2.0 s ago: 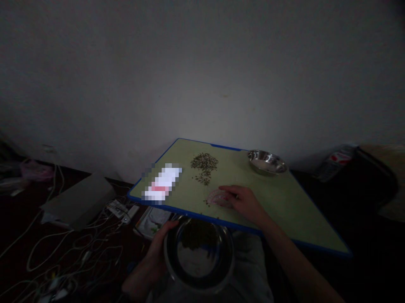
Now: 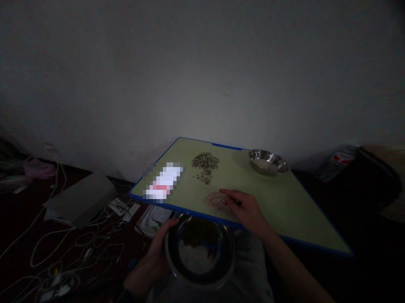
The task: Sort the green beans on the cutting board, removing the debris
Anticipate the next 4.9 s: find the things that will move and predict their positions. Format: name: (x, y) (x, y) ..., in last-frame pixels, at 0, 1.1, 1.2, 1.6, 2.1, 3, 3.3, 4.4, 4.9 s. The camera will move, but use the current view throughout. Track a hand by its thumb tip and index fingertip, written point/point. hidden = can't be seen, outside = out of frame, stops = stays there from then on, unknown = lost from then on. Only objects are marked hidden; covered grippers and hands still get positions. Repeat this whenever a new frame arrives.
clear pink plastic protractor: (218, 202) (212, 207) (212, 207) (204, 202) (203, 193) (230, 177) (237, 175) (223, 180) (232, 179)
right hand: (226, 199)/(218, 192) (219, 202)/(210, 197) (220, 202)/(211, 197) (217, 216)/(205, 204) (207, 208)/(200, 194) (232, 187)/(227, 176) (241, 179)/(239, 179) (226, 179)/(226, 182) (237, 180)/(235, 181)

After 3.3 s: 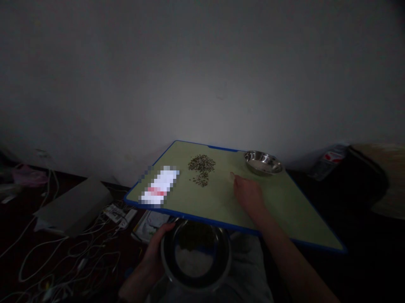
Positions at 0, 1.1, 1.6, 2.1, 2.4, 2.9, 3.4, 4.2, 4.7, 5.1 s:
clear pink plastic protractor: (234, 177) (219, 182) (229, 181) (238, 182) (242, 167) (235, 176) (216, 169) (209, 171) (208, 171) (205, 172)
right hand: (237, 181)/(236, 180) (222, 181)/(223, 184) (233, 181)/(231, 183) (242, 179)/(240, 180) (247, 169)/(247, 170) (245, 178)/(238, 175) (223, 170)/(219, 168) (217, 170)/(214, 170) (211, 170)/(206, 169) (210, 173)/(204, 171)

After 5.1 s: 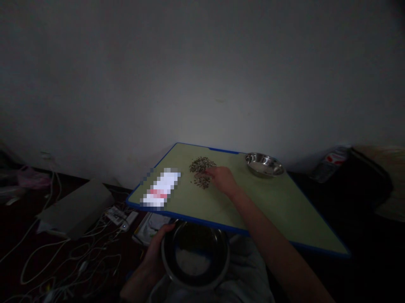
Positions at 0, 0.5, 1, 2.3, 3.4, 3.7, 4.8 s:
clear pink plastic protractor: (206, 174) (202, 177) (201, 181) (205, 180) (205, 183) (205, 183) (205, 188)
left hand: (177, 226)/(183, 231) (177, 226)/(182, 232) (178, 226)/(183, 229) (186, 229)/(189, 234) (181, 226)/(187, 228) stops

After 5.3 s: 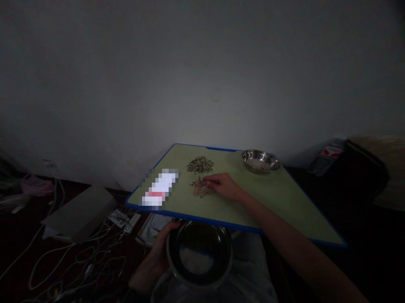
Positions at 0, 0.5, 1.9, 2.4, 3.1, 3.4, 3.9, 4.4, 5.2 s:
clear pink plastic protractor: (203, 189) (207, 185) (214, 190) (215, 188) (213, 189) (217, 185) (211, 190) (210, 193) (206, 195)
right hand: (208, 183)/(201, 181) (211, 181)/(205, 180) (218, 185)/(213, 184) (218, 184)/(214, 184) (215, 185)/(212, 185) (218, 182)/(215, 182) (215, 186)/(211, 185) (212, 188)/(208, 187) (208, 191)/(205, 191)

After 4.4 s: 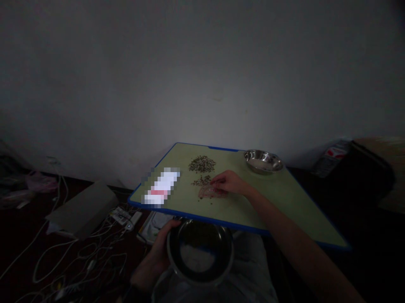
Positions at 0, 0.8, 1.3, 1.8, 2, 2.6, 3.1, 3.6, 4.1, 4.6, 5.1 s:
clear pink plastic protractor: (211, 192) (207, 195) (207, 201) (206, 204) (204, 208) (203, 208) (208, 195) (215, 190) (215, 196) (219, 191) (216, 191)
right hand: (214, 187)/(209, 186) (210, 191)/(206, 190) (210, 195)/(210, 197) (209, 200)/(213, 201) (207, 205)/(211, 204) (206, 205)/(210, 205) (209, 192)/(213, 193) (216, 185)/(221, 187) (218, 193)/(224, 194) (222, 189)/(227, 190) (218, 189)/(224, 190)

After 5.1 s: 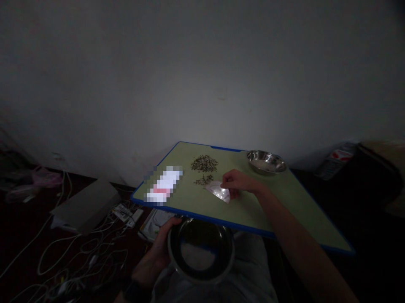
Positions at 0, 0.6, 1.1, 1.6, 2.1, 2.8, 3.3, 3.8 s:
clear pink plastic protractor: (218, 191) (216, 190) (212, 189) (211, 189) (207, 205) (206, 197) (194, 194) hidden
right hand: (220, 188)/(226, 190) (219, 188)/(223, 189) (215, 185)/(217, 188) (212, 184)/(214, 188) (210, 202)/(212, 203) (209, 196)/(210, 199) (198, 208)/(195, 204) unknown

